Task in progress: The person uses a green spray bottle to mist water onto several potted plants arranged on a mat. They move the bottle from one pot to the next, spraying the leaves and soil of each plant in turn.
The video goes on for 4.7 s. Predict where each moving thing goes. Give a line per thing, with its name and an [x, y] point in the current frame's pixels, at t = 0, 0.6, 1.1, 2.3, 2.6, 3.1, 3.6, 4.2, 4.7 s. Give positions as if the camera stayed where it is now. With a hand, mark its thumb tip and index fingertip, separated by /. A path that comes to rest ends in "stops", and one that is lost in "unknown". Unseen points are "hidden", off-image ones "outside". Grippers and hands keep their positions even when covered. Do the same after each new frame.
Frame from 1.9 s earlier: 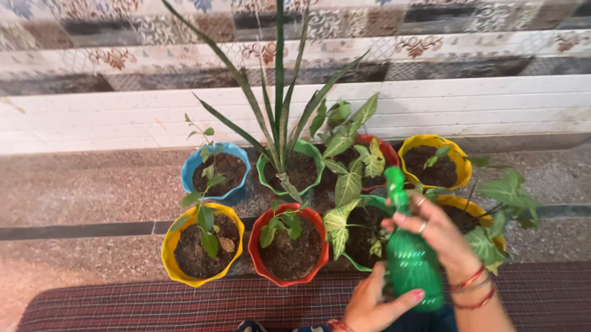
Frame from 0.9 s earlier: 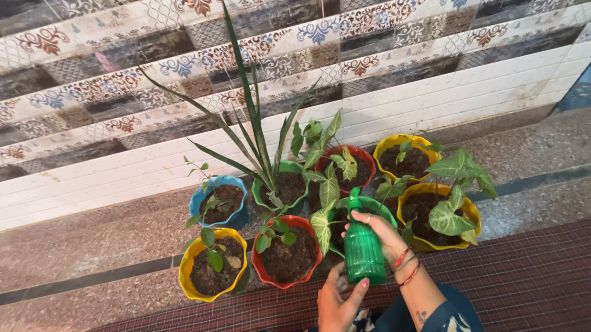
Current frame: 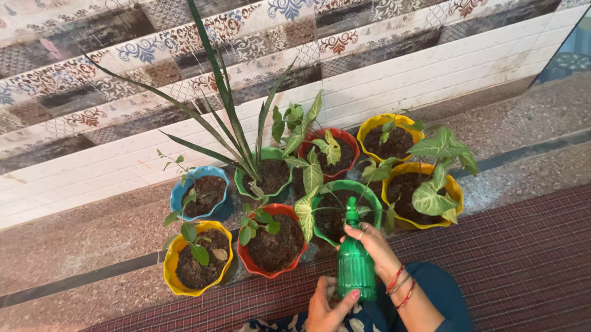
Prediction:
green spray bottle: [356, 257] [385, 269] [370, 269] [440, 250] [461, 232] [474, 208] [476, 190] [461, 156] [447, 116]
left hand: [356, 292]/[341, 284] [383, 313]/[362, 283] [374, 308]/[353, 290] outside/[398, 263] [478, 316]/[420, 243] [497, 278]/[441, 218] [489, 268]/[444, 216] [473, 236]/[436, 186] [472, 189]/[418, 145]
right hand: [347, 226]/[347, 229] [392, 239]/[388, 234] [367, 239]/[364, 239] [456, 220]/[443, 222] [476, 201]/[462, 204] [484, 175]/[470, 180] [479, 155]/[459, 157] [447, 122]/[431, 135] [429, 88]/[419, 103]

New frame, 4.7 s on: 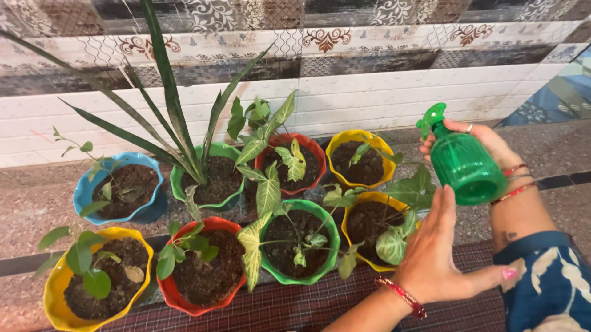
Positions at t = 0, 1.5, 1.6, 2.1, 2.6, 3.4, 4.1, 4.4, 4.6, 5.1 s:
green spray bottle: [461, 160] [394, 136] [386, 141] [350, 165] [314, 187] [290, 161] [284, 133] [266, 133] [262, 140] [307, 193]
left hand: [502, 282]/[434, 199] [430, 189]/[370, 148] [432, 198]/[361, 158] [394, 236]/[333, 196] [363, 278]/[308, 221] [312, 243]/[273, 198] [290, 193]/[261, 161] [278, 196]/[242, 164] [278, 200]/[240, 171] [312, 276]/[287, 218]
right hand: [447, 122]/[429, 136] [371, 110]/[373, 122] [365, 117]/[368, 127] [323, 139]/[328, 147] [283, 158]/[288, 167] [267, 129]/[266, 141] [262, 102]/[262, 114] [241, 103]/[243, 114] [235, 112]/[240, 122] [289, 156]/[290, 163]

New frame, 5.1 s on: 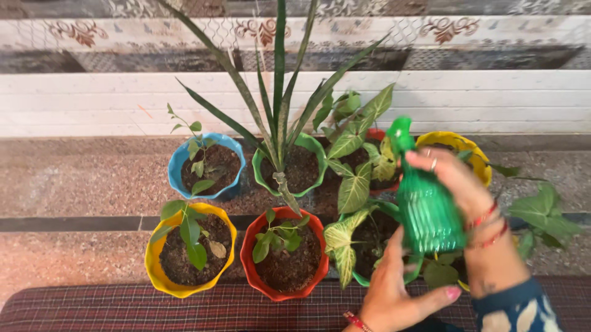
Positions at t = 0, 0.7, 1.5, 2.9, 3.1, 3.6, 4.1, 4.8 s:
green spray bottle: [424, 199] [408, 313] [422, 271] outside outside outside outside outside
left hand: [452, 298]/[403, 224] outside/[393, 324] outside/[387, 292] outside outside outside/[370, 291] outside/[348, 263] [324, 306]/[291, 272]
right hand: [409, 156]/[405, 164] [392, 268]/[388, 258] [440, 233]/[435, 239] [417, 301]/[414, 301] [436, 311]/[431, 304] outside/[382, 296] [374, 296]/[354, 269] outside/[337, 294]

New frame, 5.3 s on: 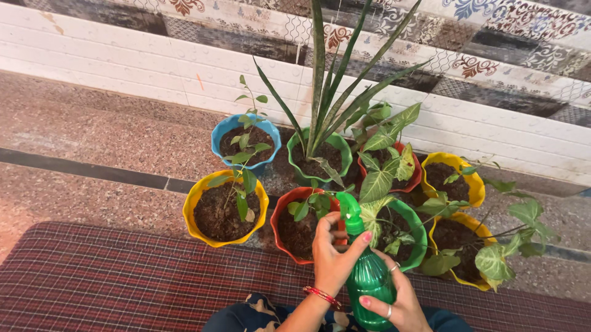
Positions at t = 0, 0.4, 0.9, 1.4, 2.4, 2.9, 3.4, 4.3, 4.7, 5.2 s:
green spray bottle: [366, 272] [354, 266] [348, 267] [348, 267] [343, 283] [332, 277] [325, 276] [351, 283] [309, 251] [293, 216]
left hand: [368, 237]/[343, 219] [350, 228]/[333, 218] [345, 227]/[330, 222] [352, 229]/[331, 221] [352, 246]/[327, 248] [338, 246]/[317, 243] [318, 246]/[304, 245] [356, 255]/[337, 250] [302, 214]/[281, 206] [286, 187]/[274, 170]
right hand: [364, 299]/[369, 253] [350, 291]/[355, 248] [346, 291]/[350, 249] [345, 287]/[350, 256] [339, 297]/[344, 269] [330, 301]/[333, 260] [322, 298]/[324, 259] [346, 307]/[352, 266] [308, 277]/[307, 235] [292, 238]/[296, 203]

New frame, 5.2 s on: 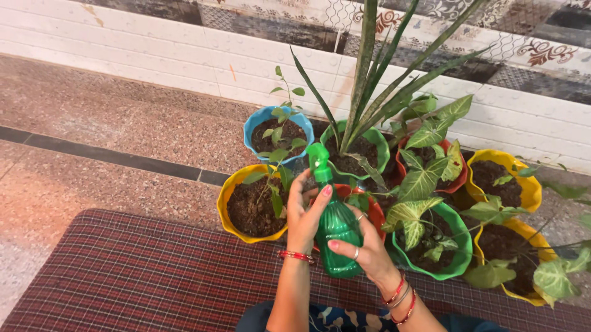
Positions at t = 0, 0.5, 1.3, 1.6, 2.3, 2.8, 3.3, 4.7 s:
green spray bottle: [334, 221] [324, 215] [290, 233] [306, 255] [313, 226] [318, 244] [312, 262] [332, 170]
left hand: [328, 190]/[314, 170] [311, 187]/[298, 171] [273, 200]/[264, 193] [291, 220]/[283, 221] [308, 192]/[288, 188] [318, 214]/[297, 210] [308, 233]/[283, 228] [340, 205]/[326, 165]
right hand: [333, 245]/[336, 207] [322, 238]/[322, 198] [287, 253]/[289, 215] [302, 273]/[302, 237] [314, 236]/[309, 219] [321, 255]/[313, 236] [316, 269]/[306, 251] [334, 135]/[334, 117]

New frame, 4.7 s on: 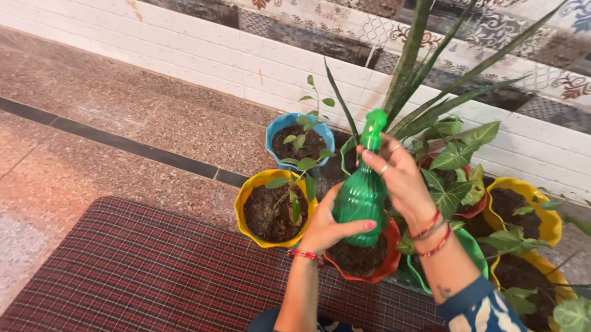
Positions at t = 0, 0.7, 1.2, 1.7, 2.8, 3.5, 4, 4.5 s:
green spray bottle: [363, 189] [349, 143] [334, 132] [344, 151] [351, 146] [346, 162] [328, 158] [332, 170]
left hand: [370, 226]/[356, 183] [363, 189]/[331, 157] [356, 191]/[330, 154] [364, 197]/[356, 170] [359, 194]/[338, 171] [366, 195]/[352, 175] [352, 181]/[336, 166] [350, 183]/[340, 172]
right hand: [368, 153]/[368, 135] [338, 108]/[337, 111] [313, 100]/[314, 106] [317, 123]/[319, 128] [338, 116]/[334, 125] [322, 136]/[321, 141] [303, 133]/[307, 136] [304, 147]/[306, 153]

